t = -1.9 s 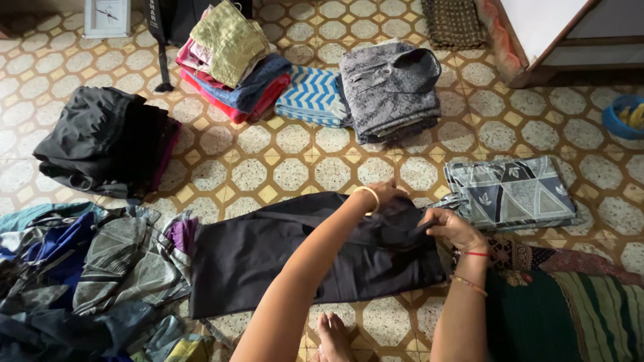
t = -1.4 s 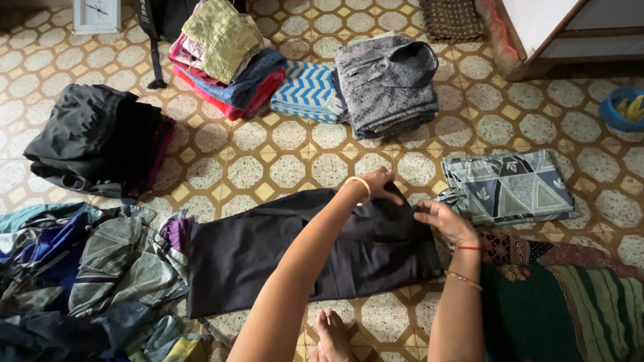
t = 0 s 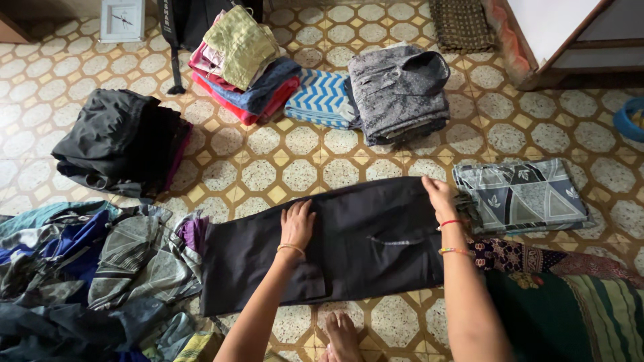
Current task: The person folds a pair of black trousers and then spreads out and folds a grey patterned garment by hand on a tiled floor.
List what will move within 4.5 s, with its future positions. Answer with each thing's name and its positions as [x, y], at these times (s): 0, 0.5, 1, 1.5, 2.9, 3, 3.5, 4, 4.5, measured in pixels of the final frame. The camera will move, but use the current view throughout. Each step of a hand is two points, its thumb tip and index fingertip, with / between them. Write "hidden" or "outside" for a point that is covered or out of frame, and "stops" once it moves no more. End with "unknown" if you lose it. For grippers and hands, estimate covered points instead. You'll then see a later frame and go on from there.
left hand: [313, 215]/[309, 201] [314, 219]/[303, 199] [322, 226]/[310, 205] [323, 232]/[310, 210] [316, 236]/[302, 216] [315, 236]/[302, 215] [314, 234]/[301, 214] [314, 233]/[301, 213] [296, 222]/[281, 201]
right hand: [423, 174]/[419, 177] [426, 179]/[438, 174] [388, 206]/[403, 184] [368, 223]/[378, 197] [387, 219]/[397, 204] [386, 217]/[395, 203] [351, 238]/[362, 213] [390, 206]/[399, 200] [394, 134]/[389, 136]

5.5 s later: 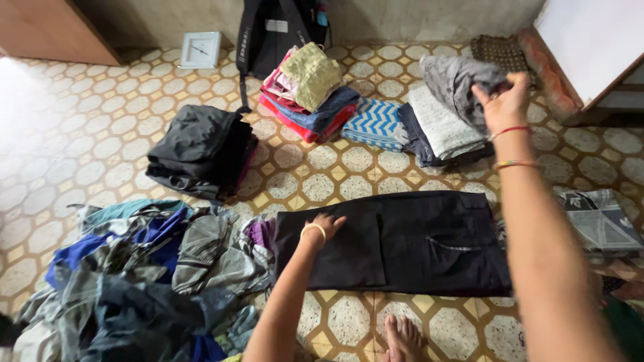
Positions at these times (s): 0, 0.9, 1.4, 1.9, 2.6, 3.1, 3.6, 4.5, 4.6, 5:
grey patterned shirt: [465, 85] [437, 170] [394, 239] [388, 237] [378, 245] [366, 248] [377, 224] [377, 233] [377, 232] [380, 237]
left hand: [344, 220]/[335, 213] [376, 168]/[376, 158] [332, 223]/[325, 218] [385, 244]/[367, 223] [312, 252]/[310, 237] [295, 242]/[289, 235] [266, 195]/[260, 192] [326, 246]/[313, 235] [324, 246]/[313, 237] [323, 217]/[317, 214]
right hand: [512, 71]/[501, 69] [533, 154]/[521, 156] [426, 290]/[416, 287] [426, 233]/[430, 230] [363, 256]/[362, 252] [419, 227]/[432, 216] [467, 206]/[460, 202] [385, 281]/[392, 245] [391, 283]/[393, 253] [436, 213]/[441, 222]

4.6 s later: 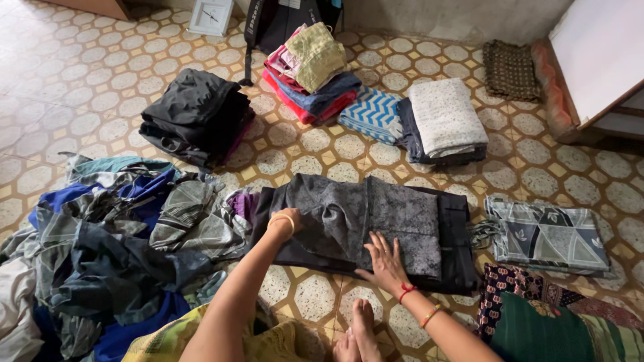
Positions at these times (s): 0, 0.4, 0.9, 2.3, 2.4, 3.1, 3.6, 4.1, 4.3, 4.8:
black trousers: [347, 265] [347, 265] [347, 265] [347, 265] [347, 265] [363, 255] [366, 235] [371, 240] [367, 240] [324, 216]
grey patterned shirt: [357, 221] [358, 226] [405, 240] [412, 244] [408, 253] [412, 213] [542, 204] [524, 207] [525, 200] [515, 206]
left hand: [305, 227]/[296, 217] [307, 200]/[302, 196] [327, 222]/[317, 222] [366, 237]/[365, 222] [364, 233]/[364, 221] [291, 193]/[285, 198] [273, 214]/[260, 216] [283, 223]/[292, 213] [279, 231]/[286, 224] [232, 184]/[236, 164]
right hand: [362, 270]/[368, 242] [414, 211]/[419, 220] [559, 274]/[567, 277] [366, 262]/[349, 249] [368, 241]/[357, 235] [448, 182]/[448, 172] [589, 155]/[591, 142] [580, 148]/[582, 137] [587, 144]/[589, 134] [565, 146]/[565, 140]

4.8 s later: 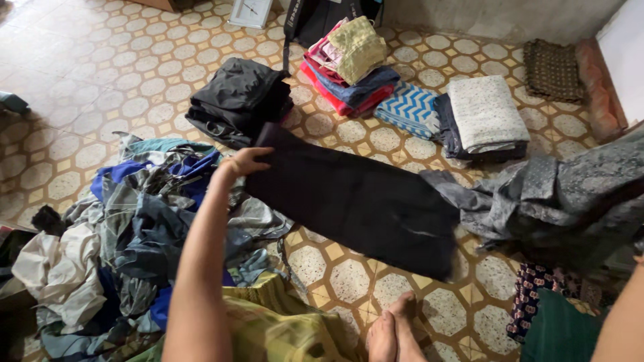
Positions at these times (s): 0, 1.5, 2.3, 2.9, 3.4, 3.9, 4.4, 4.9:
black trousers: [354, 203] [208, 207] stops
grey patterned shirt: [548, 201] [417, 242] [377, 205] [424, 195] [452, 178] [492, 159] [405, 187] [391, 146]
left hand: [268, 168]/[272, 149] [391, 218]/[418, 209] [266, 117]/[266, 112] [303, 183]/[301, 167] [301, 125]/[315, 131] [206, 86]/[235, 65] [237, 82]/[266, 83] [269, 169]/[256, 166]
right hand: [605, 143]/[605, 137] [398, 250]/[416, 231] [484, 235]/[488, 221] [622, 149]/[617, 136] outside outside [605, 113]/[585, 102] [555, 183]/[539, 179]

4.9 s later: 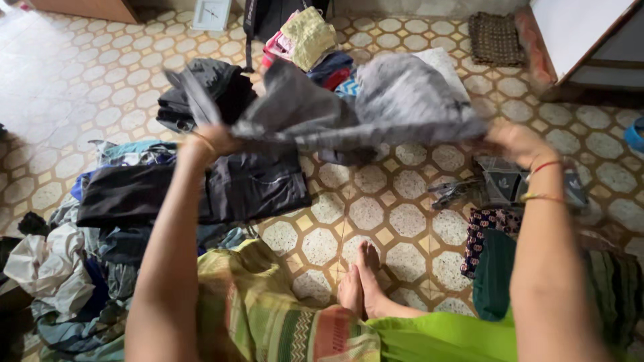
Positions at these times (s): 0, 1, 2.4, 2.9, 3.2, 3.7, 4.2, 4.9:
grey patterned shirt: [342, 111] [352, 176] [343, 169] [348, 166] [349, 169] [342, 172] stops
left hand: [238, 145]/[226, 144] [276, 171]/[271, 172] [271, 166]/[256, 149] [289, 176]/[274, 160] [289, 172]/[273, 167] [305, 184]/[295, 181] [302, 198]/[294, 192] [302, 198]/[293, 193]
right hand: [485, 126]/[474, 127] [437, 184]/[443, 183] [452, 169]/[465, 165] [399, 184]/[417, 166] [417, 185]/[436, 175] [419, 217]/[424, 212] [425, 242]/[427, 229] [431, 253]/[431, 250]

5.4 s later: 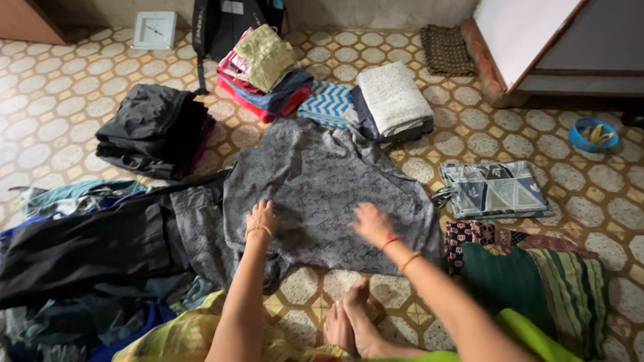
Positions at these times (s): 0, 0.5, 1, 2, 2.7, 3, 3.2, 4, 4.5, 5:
grey patterned shirt: [322, 201] [324, 199] [322, 205] [330, 188] [330, 178] [329, 171] [329, 172] [329, 173] [326, 173] [326, 212]
left hand: [277, 216]/[271, 202] [280, 217]/[260, 202] [198, 235]/[192, 237] [258, 210]/[250, 203] [258, 204]/[247, 190] [252, 202]/[242, 198] [244, 192]/[234, 193] [243, 205]/[237, 203] [212, 176]/[205, 180] [213, 228]/[207, 229]
right hand: [350, 225]/[359, 212] [396, 207]/[415, 192] [397, 207]/[418, 193] [392, 219]/[405, 218] [414, 224]/[411, 217] [418, 182]/[427, 181] [415, 198]/[429, 185] [418, 200]/[433, 199] [434, 189]/[444, 189] [435, 245]/[450, 244]

